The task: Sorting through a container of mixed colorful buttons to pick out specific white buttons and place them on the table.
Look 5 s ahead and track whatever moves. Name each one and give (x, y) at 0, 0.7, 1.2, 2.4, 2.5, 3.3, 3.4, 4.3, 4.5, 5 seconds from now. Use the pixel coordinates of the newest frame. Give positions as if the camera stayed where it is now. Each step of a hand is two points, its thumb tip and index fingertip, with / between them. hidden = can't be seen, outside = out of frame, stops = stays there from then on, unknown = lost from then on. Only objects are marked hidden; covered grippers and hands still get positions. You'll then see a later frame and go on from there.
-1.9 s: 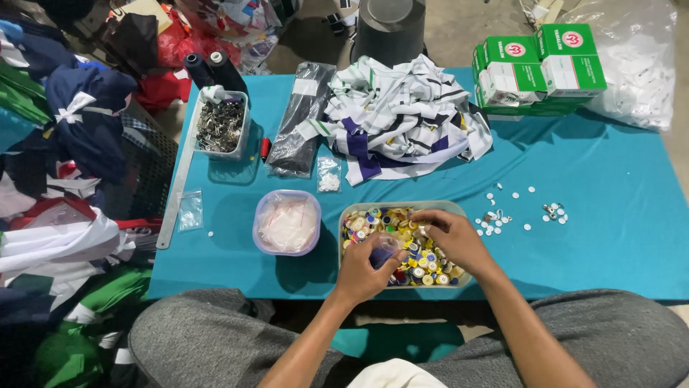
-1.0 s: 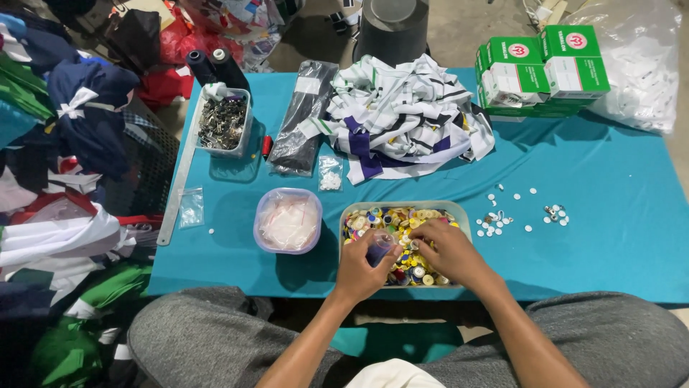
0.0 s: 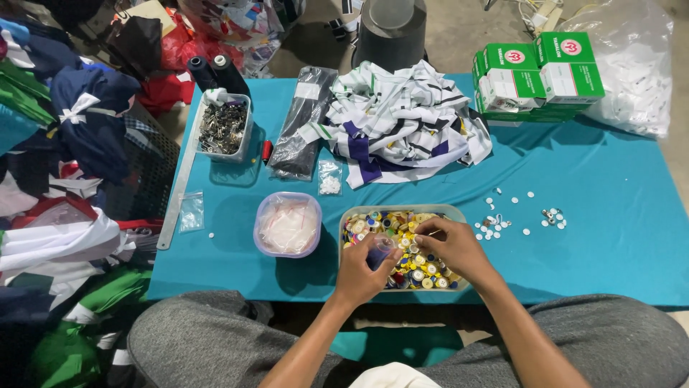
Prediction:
left hand: (403, 250)/(393, 252) (403, 251)/(393, 250) (403, 251)/(392, 252) (409, 262)/(397, 252) (410, 262)/(398, 251) (405, 267)/(397, 248) (404, 266)/(397, 248) (400, 254)/(396, 240) (396, 250)/(394, 238) (402, 252)/(395, 240)
right hand: (419, 242)/(415, 234) (420, 239)/(414, 231) (422, 237)/(417, 229) (429, 234)/(421, 221) (424, 239)/(416, 226) (418, 249)/(405, 238) (417, 249)/(403, 240) (434, 241)/(425, 229) (426, 245)/(425, 227) (412, 262)/(402, 238)

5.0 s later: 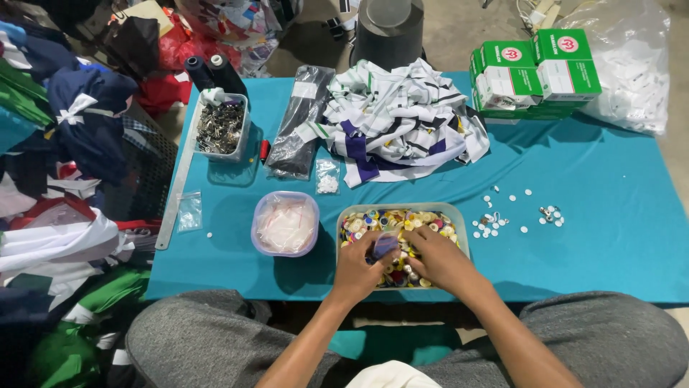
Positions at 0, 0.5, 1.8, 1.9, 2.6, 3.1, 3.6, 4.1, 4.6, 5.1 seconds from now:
left hand: (400, 250)/(392, 238) (394, 248)/(390, 234) (393, 246)/(391, 226) (394, 244)/(392, 226) (394, 246)/(392, 229) (402, 251)/(394, 240) (403, 259)/(401, 252) stops
right hand: (409, 260)/(400, 236) (417, 232)/(405, 217) (421, 243)/(408, 238) (423, 239)/(410, 233) (417, 241)/(410, 229) (414, 236)/(408, 222) (402, 248)/(392, 239) (406, 271)/(402, 237) (409, 238)/(403, 228) (423, 234)/(406, 222)

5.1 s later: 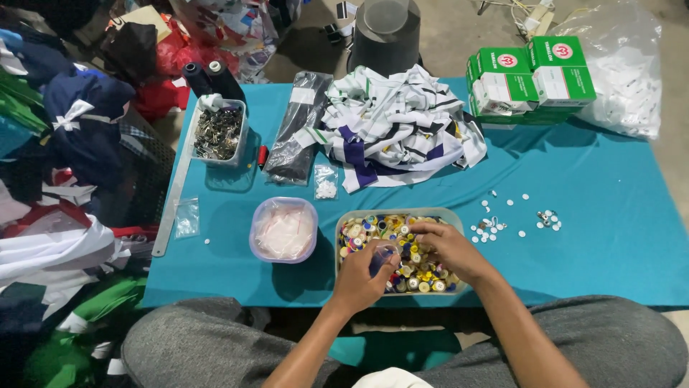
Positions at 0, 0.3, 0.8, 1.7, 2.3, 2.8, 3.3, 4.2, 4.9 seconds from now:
left hand: (398, 260)/(396, 254) (400, 261)/(397, 255) (399, 259)/(396, 257) (401, 267)/(401, 247) (395, 257)/(388, 233) (394, 251)/(381, 230) (398, 253)/(385, 238) (401, 270)/(397, 251) (405, 272)/(395, 249)
right hand: (422, 240)/(404, 227) (418, 242)/(404, 232) (413, 241)/(404, 227) (404, 254)/(399, 249) (407, 272)/(403, 246) (411, 244)/(404, 238) (416, 239)/(408, 228) (414, 250)/(403, 241) (403, 260)/(397, 248)

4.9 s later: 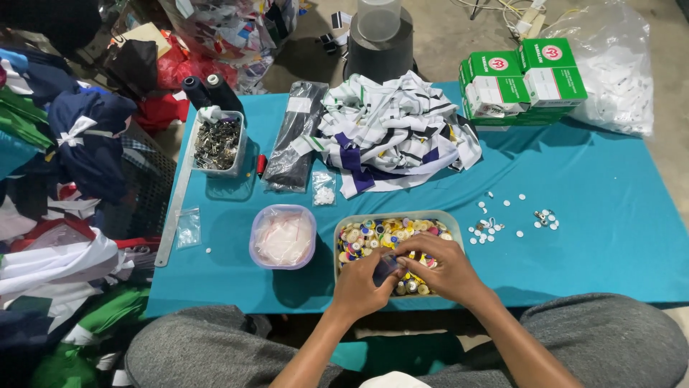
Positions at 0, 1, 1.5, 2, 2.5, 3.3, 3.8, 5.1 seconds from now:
small clear plastic bag of blue buttons: (386, 267) (374, 249) (373, 250) (373, 254) (373, 254) (372, 253) (373, 254) (369, 258)
left hand: (402, 275)/(392, 252) (390, 252)/(381, 236) (385, 248)/(380, 237) (387, 248)/(383, 243) (386, 250)/(383, 244) (386, 250)/(382, 243) (386, 249)/(382, 242) (389, 251)/(382, 254)
right hand: (399, 263)/(394, 252) (411, 262)/(401, 253) (418, 235)/(399, 234) (411, 249)/(401, 234) (410, 252)/(409, 250) (410, 238)/(406, 235) (406, 245)/(404, 240) (407, 238)/(404, 231)

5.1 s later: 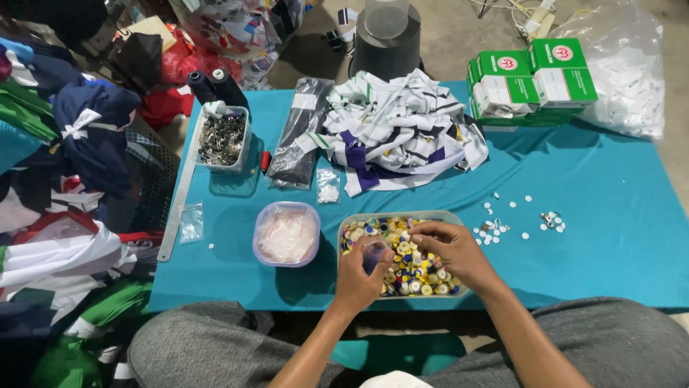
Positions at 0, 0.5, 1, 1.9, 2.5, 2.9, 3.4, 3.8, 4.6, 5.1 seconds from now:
small clear plastic bag of blue buttons: (374, 255) (386, 260) (375, 245) (369, 245) (381, 259) (387, 262) (388, 263) (384, 259) stops
left hand: (394, 249)/(387, 251) (403, 264)/(399, 254) (389, 254)/(383, 231) (390, 252)/(383, 230) (401, 257)/(395, 249) (404, 265)/(402, 247) (404, 263)/(399, 251) (399, 257)/(399, 244) (400, 259)/(399, 252) (396, 257)/(396, 253)
right hand: (412, 236)/(410, 229) (409, 241)/(399, 235) (432, 237)/(419, 225) (408, 264)/(406, 252) (410, 244)/(408, 240) (408, 247)/(404, 245) (412, 237)/(402, 235) (393, 269)/(389, 256) (424, 229)/(410, 224) (418, 236)/(411, 225)

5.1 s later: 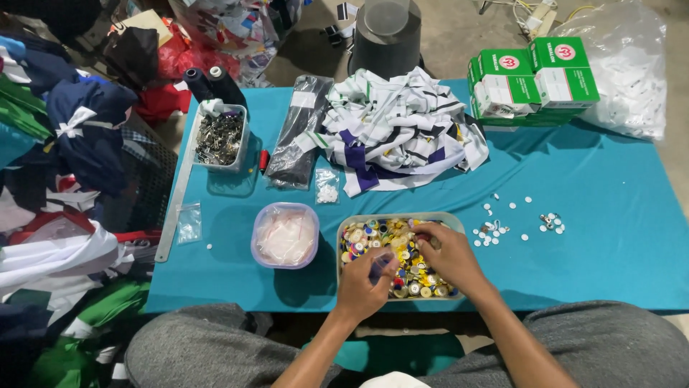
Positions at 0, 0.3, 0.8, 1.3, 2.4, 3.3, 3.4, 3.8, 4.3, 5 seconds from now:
small clear plastic bag of blue buttons: (382, 265) (360, 253) (352, 253) (351, 252) (354, 251) (357, 251) (359, 253) (380, 263) (386, 269) (389, 259)
left hand: (395, 263)/(396, 259) (363, 244)/(371, 240) (348, 244)/(358, 238) (351, 245)/(358, 239) (354, 242)/(361, 239) (360, 244)/(368, 243) (365, 243)/(370, 242) (402, 259)/(393, 254) (409, 268)/(398, 268) (398, 264)/(400, 254)
right hand: (417, 241)/(410, 230) (400, 252)/(397, 244) (393, 275)/(382, 260) (404, 253)/(403, 238) (398, 263)/(390, 245) (419, 243)/(411, 231) (415, 245)/(409, 235) (417, 241)/(410, 235) (397, 263)/(387, 252) (405, 264)/(394, 254)

